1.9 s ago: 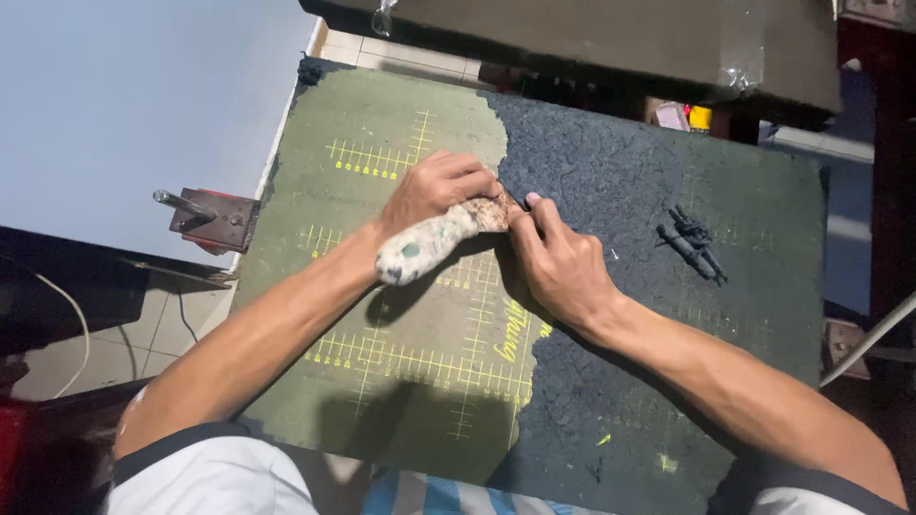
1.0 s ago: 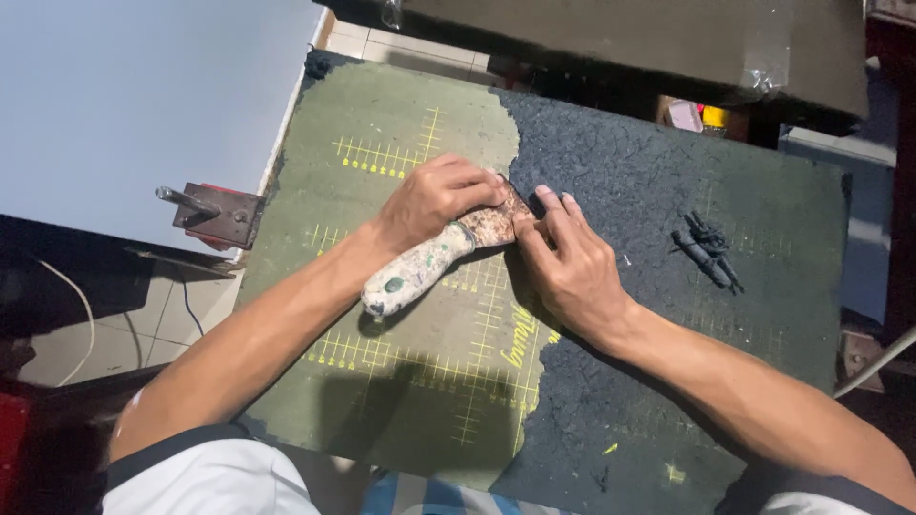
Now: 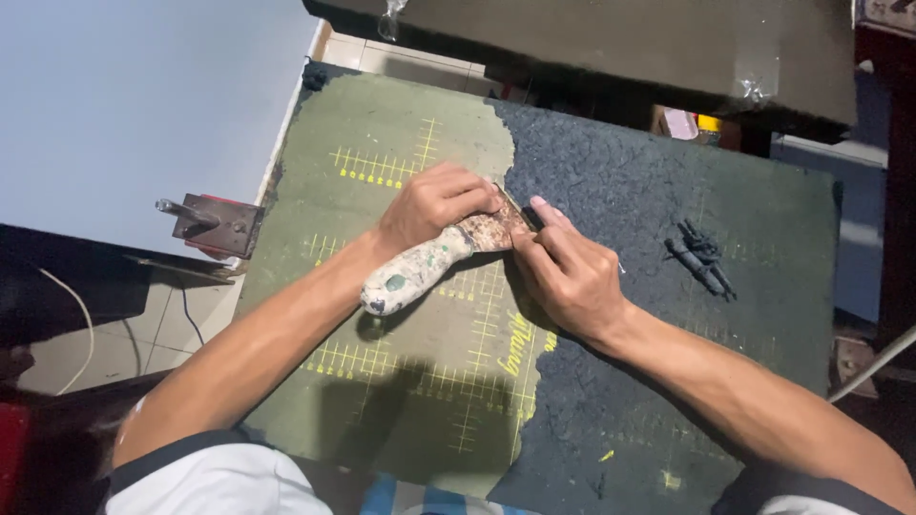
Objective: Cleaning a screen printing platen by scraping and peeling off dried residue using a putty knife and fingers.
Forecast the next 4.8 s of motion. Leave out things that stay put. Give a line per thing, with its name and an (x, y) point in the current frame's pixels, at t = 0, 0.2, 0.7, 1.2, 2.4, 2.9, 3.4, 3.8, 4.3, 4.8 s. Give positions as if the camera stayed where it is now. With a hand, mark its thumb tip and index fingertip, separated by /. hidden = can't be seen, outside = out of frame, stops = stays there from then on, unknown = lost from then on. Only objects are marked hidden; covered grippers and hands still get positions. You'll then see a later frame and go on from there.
putty knife with paint-flecked handle and rusty blade: (445, 249) (443, 246) (441, 240) (447, 252) (459, 224) (546, 192) (508, 231) (495, 244) (460, 302) (452, 295)
left hand: (505, 211)/(494, 213) (505, 209)/(494, 211) (507, 205)/(494, 205) (505, 207)/(490, 212) (519, 213)/(501, 198) (503, 205)/(507, 201) (507, 244)/(490, 227) (500, 306)/(503, 289) (503, 368)/(484, 369) (506, 364)/(489, 371)
right hand: (518, 239)/(515, 245) (519, 236)/(518, 244) (524, 234)/(524, 238) (519, 235)/(518, 249) (528, 230)/(530, 235) (548, 202)/(549, 194) (538, 223)/(538, 214) (517, 290)/(536, 281) (519, 342)/(510, 330) (520, 337)/(506, 315)

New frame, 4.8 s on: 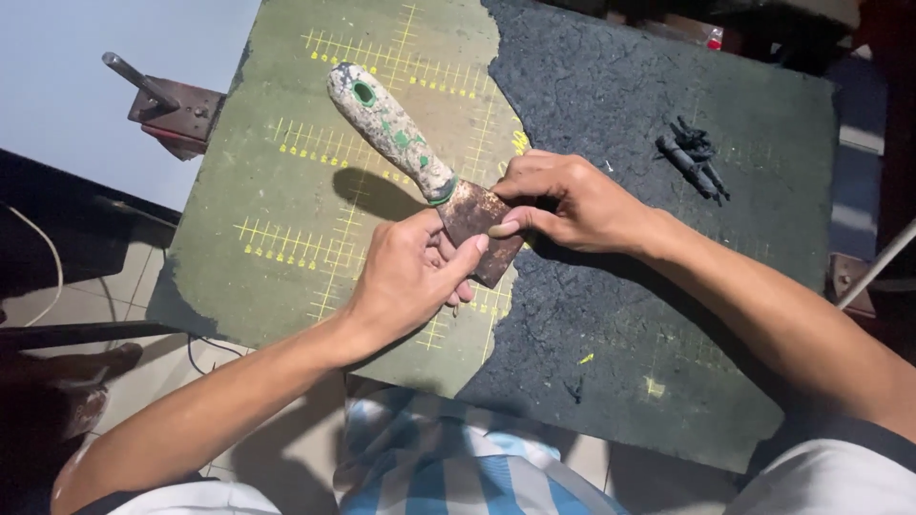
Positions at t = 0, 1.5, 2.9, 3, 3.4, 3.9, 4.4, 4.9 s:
putty knife with paint-flecked handle and rusty blade: (428, 172) (428, 179) (425, 182) (430, 183) (426, 197) (428, 194) (431, 206) (427, 198)
left hand: (483, 245)/(466, 257) (486, 245)/(474, 261) (485, 241)/(472, 255) (484, 248)/(468, 262) (492, 260)/(480, 270) (490, 252)/(476, 267) (494, 270)/(482, 280) (491, 259)/(475, 273)
right hand: (500, 225)/(487, 204) (499, 224)/(496, 213) (501, 222)/(494, 213) (502, 226)/(498, 216) (499, 237)/(495, 228) stops

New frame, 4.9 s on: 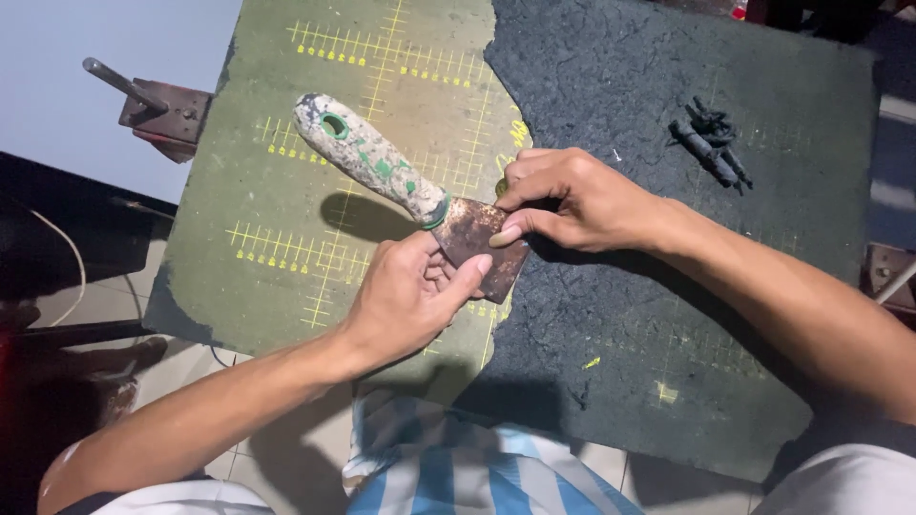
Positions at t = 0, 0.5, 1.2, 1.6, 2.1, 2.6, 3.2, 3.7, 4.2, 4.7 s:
putty knife with paint-flecked handle and rusty blade: (417, 196) (415, 211) (415, 209) (420, 220) (408, 217) (398, 249) (392, 254) stops
left hand: (485, 260)/(469, 274) (495, 269)/(482, 294) (487, 270)/(478, 296) (508, 281)/(472, 304) (465, 288)/(430, 313) (453, 315)/(435, 332) (464, 314)/(444, 334) (454, 311)/(441, 338) stops
right hand: (497, 234)/(494, 226) (494, 245)/(494, 237) (494, 244)/(500, 239) (497, 255)/(506, 250) (485, 257)/(492, 251) (476, 297)/(489, 286) (484, 305)/(458, 264) (488, 307)/(458, 268) stops

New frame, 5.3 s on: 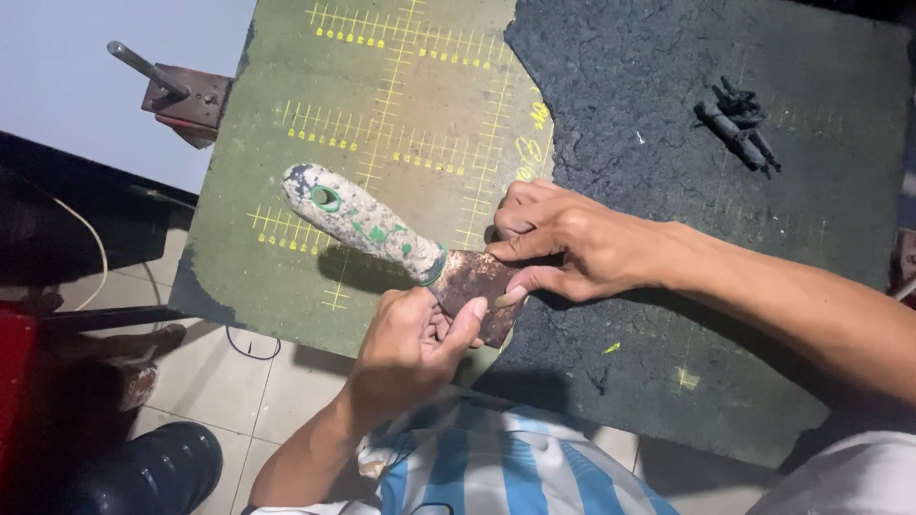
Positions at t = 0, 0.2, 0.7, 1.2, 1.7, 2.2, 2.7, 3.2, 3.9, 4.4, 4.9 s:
putty knife with paint-flecked handle and rusty blade: (409, 253) (414, 256) (413, 259) (408, 256) (407, 255) (415, 258) (409, 251) (418, 260) (383, 297) (381, 298) (369, 310)
left hand: (469, 309)/(447, 336) (476, 313)/(451, 342) (473, 314)/(483, 302) (476, 316)/(481, 304) (485, 315)/(474, 322) (477, 311)/(454, 340) (469, 302)/(448, 342) (472, 324)/(461, 352) (437, 355)/(410, 382) (450, 365)/(423, 386) (441, 372)/(413, 386)
right hand: (505, 294)/(477, 264) (508, 297)/(479, 267) (507, 290)/(503, 269) (506, 288)/(495, 266) (505, 291)/(477, 262) (503, 294)/(479, 263) (501, 293)/(476, 264) (504, 311)/(481, 281) (475, 335)/(452, 297) (471, 349)/(438, 304) (477, 354)/(430, 304)

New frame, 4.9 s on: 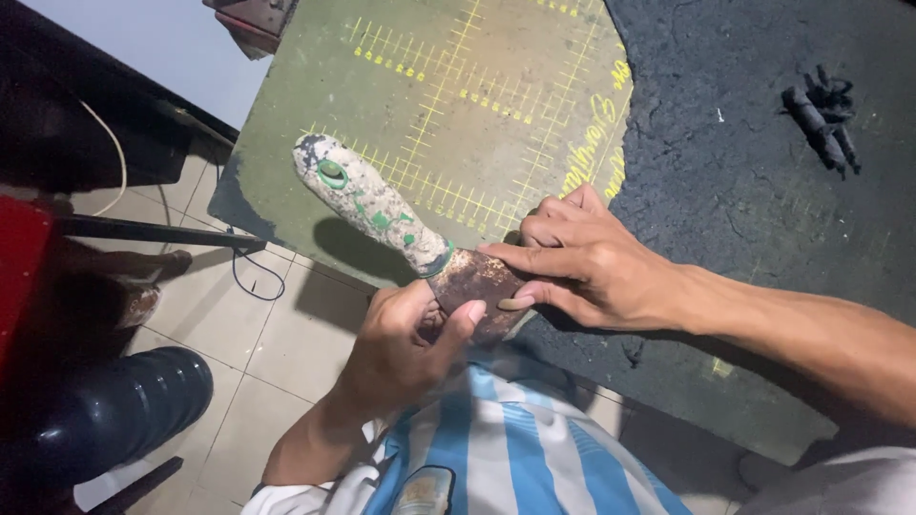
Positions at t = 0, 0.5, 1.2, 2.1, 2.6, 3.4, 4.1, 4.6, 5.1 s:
putty knife with paint-flecked handle and rusty blade: (415, 243) (422, 258) (423, 247) (418, 263) (421, 247) (427, 242) (420, 245) (430, 240) (421, 242)
left hand: (476, 318)/(443, 329) (482, 328)/(444, 346) (480, 323)/(462, 324) (481, 337)/(466, 330) (467, 317)/(480, 310) (483, 311)/(469, 324) (478, 314)/(481, 324) (468, 307)/(479, 303) (470, 321)/(446, 329)
right hand: (521, 302)/(481, 245) (520, 303)/(478, 265) (514, 300)/(485, 267) (515, 308)/(482, 278) (514, 297)/(484, 264) (522, 297)/(486, 258) (522, 307)/(484, 272) (515, 296)/(505, 285) (518, 302)/(482, 271)

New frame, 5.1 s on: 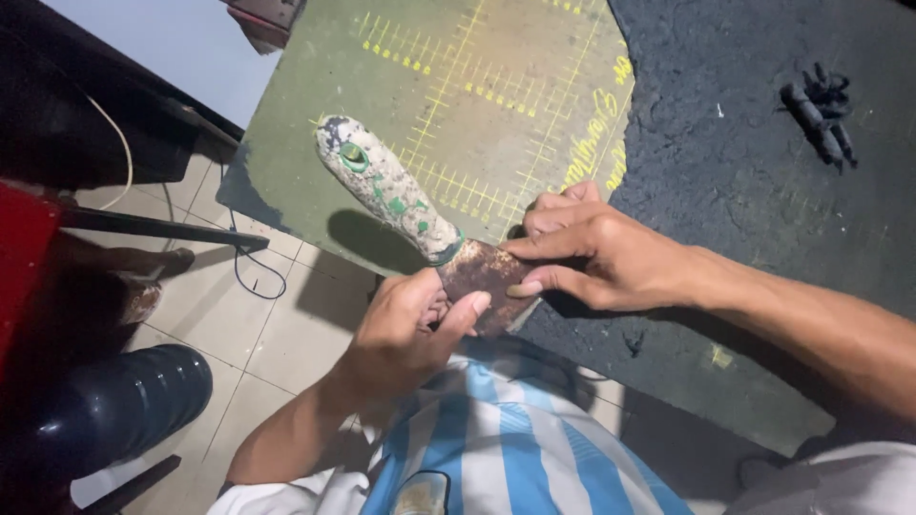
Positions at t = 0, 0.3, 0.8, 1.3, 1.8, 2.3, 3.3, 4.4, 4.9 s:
putty knife with paint-flecked handle and rusty blade: (429, 232) (436, 230) (435, 241) (391, 214) (396, 215) (397, 215) (407, 215) stops
left hand: (477, 310)/(453, 319) (482, 303)/(483, 290) (485, 311)/(482, 301) (468, 276)/(454, 287) (462, 278)/(462, 283) (473, 273)/(435, 303) (468, 283)/(465, 289) (476, 278)/(429, 308) (461, 288)/(458, 293)
right hand: (525, 290)/(489, 260) (523, 282)/(492, 264) (531, 294)/(489, 255) (526, 358)/(515, 318) (508, 341)/(516, 343) (514, 362)/(508, 335) (515, 355)/(523, 350) (520, 382)/(531, 335) (515, 347)/(527, 348)

